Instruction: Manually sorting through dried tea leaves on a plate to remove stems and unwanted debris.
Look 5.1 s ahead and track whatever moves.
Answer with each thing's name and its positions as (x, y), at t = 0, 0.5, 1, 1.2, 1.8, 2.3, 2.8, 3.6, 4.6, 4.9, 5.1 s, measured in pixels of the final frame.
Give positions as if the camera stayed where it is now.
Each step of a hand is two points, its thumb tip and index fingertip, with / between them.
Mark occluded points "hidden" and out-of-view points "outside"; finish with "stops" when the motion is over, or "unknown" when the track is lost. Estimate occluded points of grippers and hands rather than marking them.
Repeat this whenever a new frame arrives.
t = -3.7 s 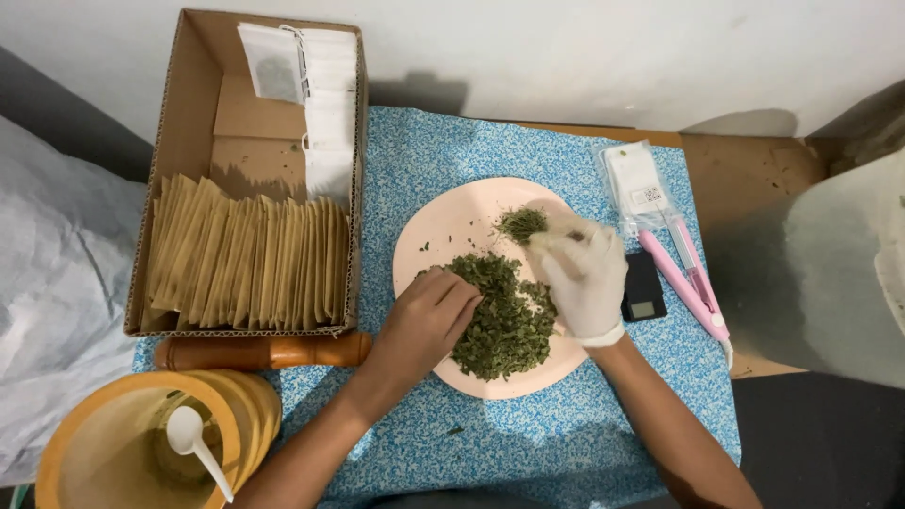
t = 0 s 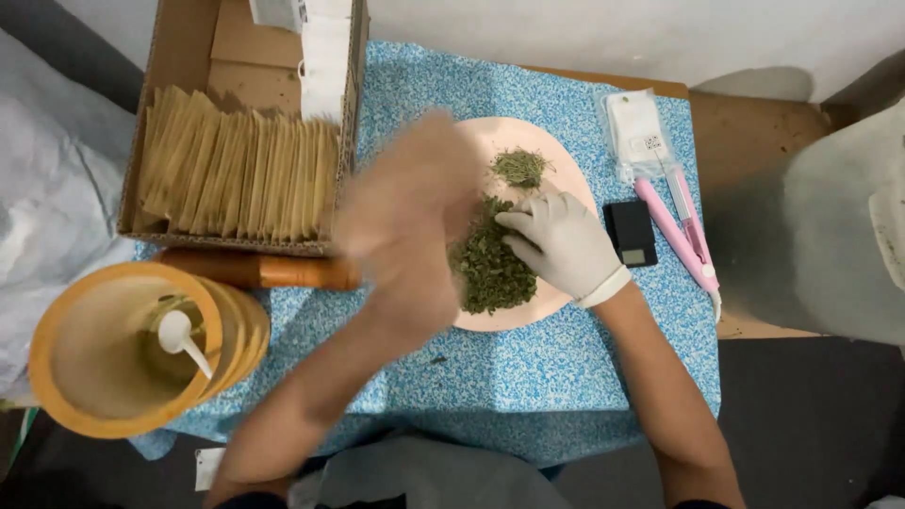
pile of dried green tea leaves: (492, 266) (484, 262) (480, 260) (480, 257) stops
left hand: (379, 214)/(406, 194) (470, 234)/(474, 233) (470, 237)/(469, 238) (466, 233)/(472, 232) (459, 230)/(472, 232) (461, 235)/(470, 231) (463, 221)/(464, 224) (465, 222)/(466, 221) (474, 221)/(476, 225) (473, 219)/(472, 221) (472, 216)/(472, 217)
right hand: (507, 232)/(503, 212) (491, 242)/(490, 231) (491, 240)/(495, 234) (492, 240)/(495, 234) (485, 239)/(485, 223) (492, 231)/(493, 223) (507, 214)/(509, 210) (496, 216)/(489, 205) (489, 226)/(486, 219) stops

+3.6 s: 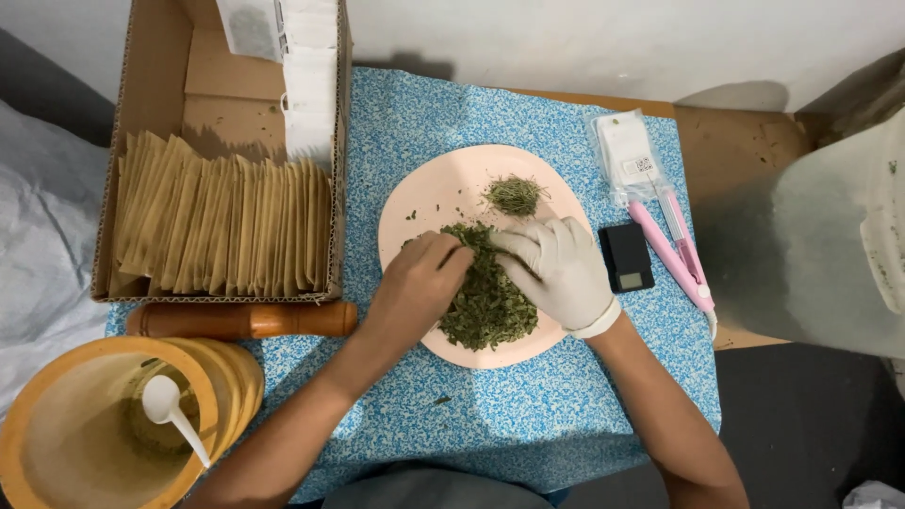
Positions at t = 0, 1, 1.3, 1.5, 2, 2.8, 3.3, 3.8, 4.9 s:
left hand: (468, 261)/(468, 259) (478, 264)/(480, 267) (477, 261)/(476, 263) (477, 258)/(476, 259) (474, 257)/(473, 262) (477, 261)/(473, 265) (479, 263)/(469, 272) (478, 275)/(475, 278) (495, 299)/(488, 301)
right hand: (499, 254)/(491, 243) (492, 264)/(488, 256) (491, 264)/(488, 257) (493, 260)/(492, 255) (503, 254)/(502, 249) (504, 250)/(501, 251) (536, 205)/(541, 205) (544, 211)/(545, 207) (514, 296)/(513, 289)

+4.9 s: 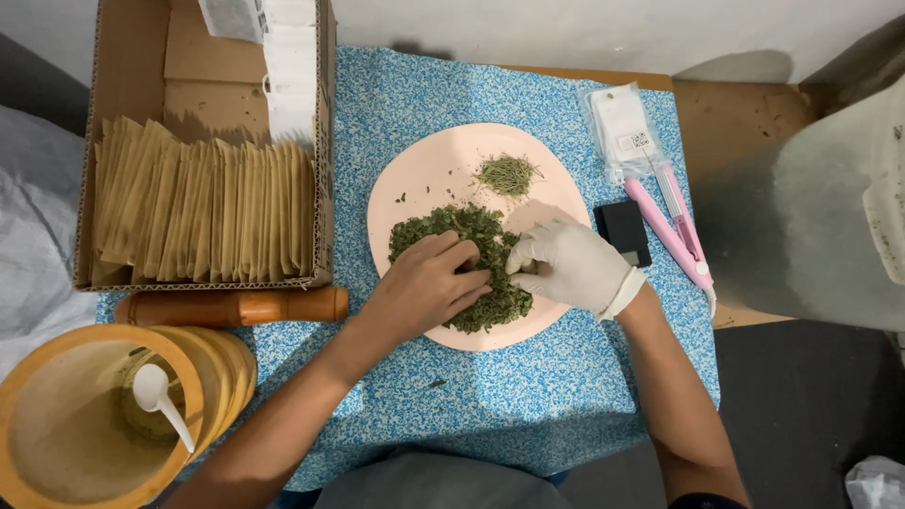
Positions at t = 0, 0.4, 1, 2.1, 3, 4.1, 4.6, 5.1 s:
left hand: (487, 281)/(480, 284) (492, 279)/(483, 281) (485, 274)/(478, 282) (477, 270)/(470, 278) (465, 245)/(455, 253) (469, 262)/(465, 265) (473, 264)/(468, 268) (464, 255)/(456, 260)
right hand: (508, 278)/(507, 271) (503, 285)/(512, 284) (499, 281)/(511, 280) (493, 268)/(496, 265) (536, 178)/(542, 180) (470, 270)/(479, 258) (479, 259)/(483, 256) (488, 239)/(489, 244)

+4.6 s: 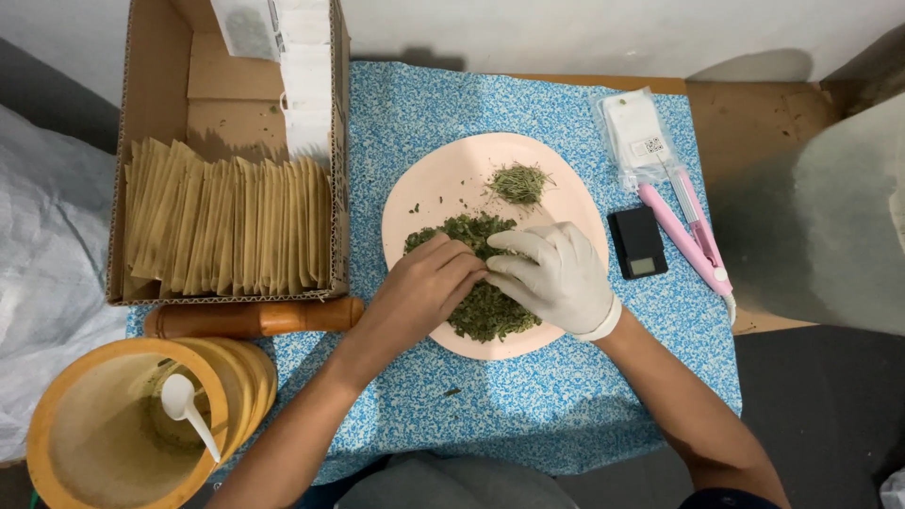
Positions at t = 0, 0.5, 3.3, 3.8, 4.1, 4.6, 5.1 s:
pile of dried green tea leaves: (481, 283) (485, 280) (479, 287) (476, 282) (458, 281) (493, 282) (489, 285)
right hand: (490, 268)/(494, 264) (499, 248)/(500, 253) (439, 265)/(433, 262) (436, 268)/(438, 264) (455, 268)/(459, 264) (502, 253)/(500, 238) (499, 254)/(508, 243)

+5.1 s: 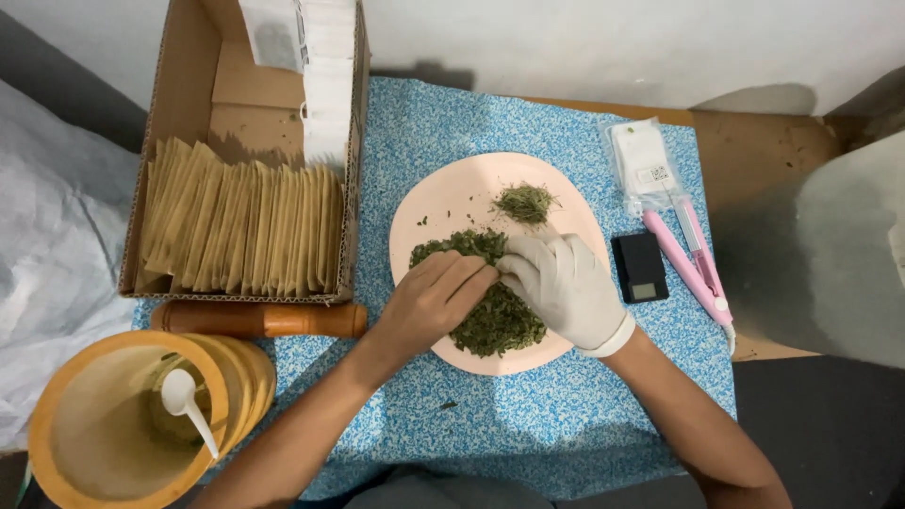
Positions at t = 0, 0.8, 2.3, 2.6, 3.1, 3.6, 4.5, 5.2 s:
right hand: (501, 271)/(511, 260) (517, 274)/(522, 265) (508, 279)/(504, 269) (535, 217)/(539, 230) (557, 214)/(550, 187) (572, 256)/(573, 240) (550, 253)/(548, 241) (567, 235)/(555, 233)

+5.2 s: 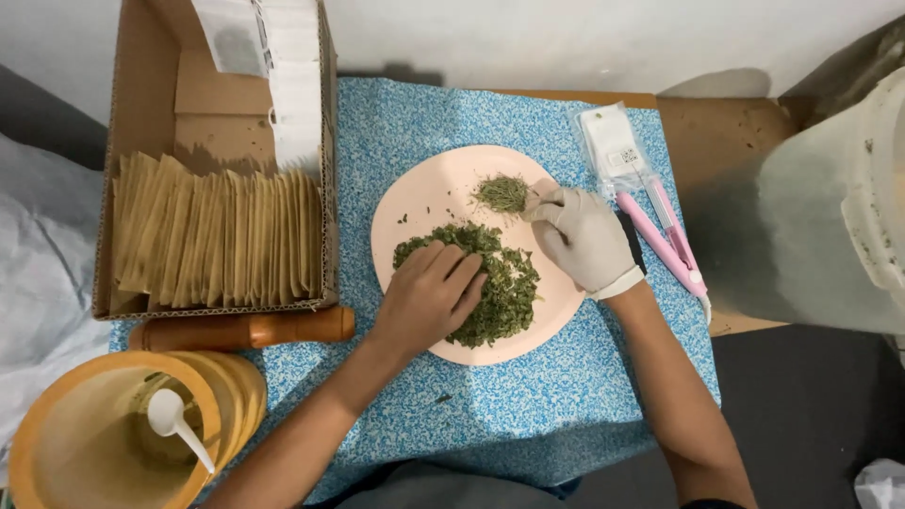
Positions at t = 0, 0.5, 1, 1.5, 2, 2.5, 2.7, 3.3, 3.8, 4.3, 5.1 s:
left hand: (484, 273)/(478, 268) (471, 284)/(484, 276) (486, 296)/(481, 291) (475, 293)/(470, 294) (484, 292)/(480, 295) (481, 288)/(475, 287) (476, 281)/(470, 281) (477, 276)/(469, 278) (481, 282)/(468, 288) (465, 269)/(453, 277) (463, 291)/(465, 282)
right hand: (546, 223)/(535, 222) (535, 258)/(536, 255) (502, 300)/(509, 285) (498, 295)/(499, 290) (495, 294)/(499, 294) (491, 292)/(495, 293) (486, 295)/(495, 287) (500, 269)/(498, 266) (531, 199)/(536, 198) (532, 204)/(533, 202) (489, 291)/(489, 288)

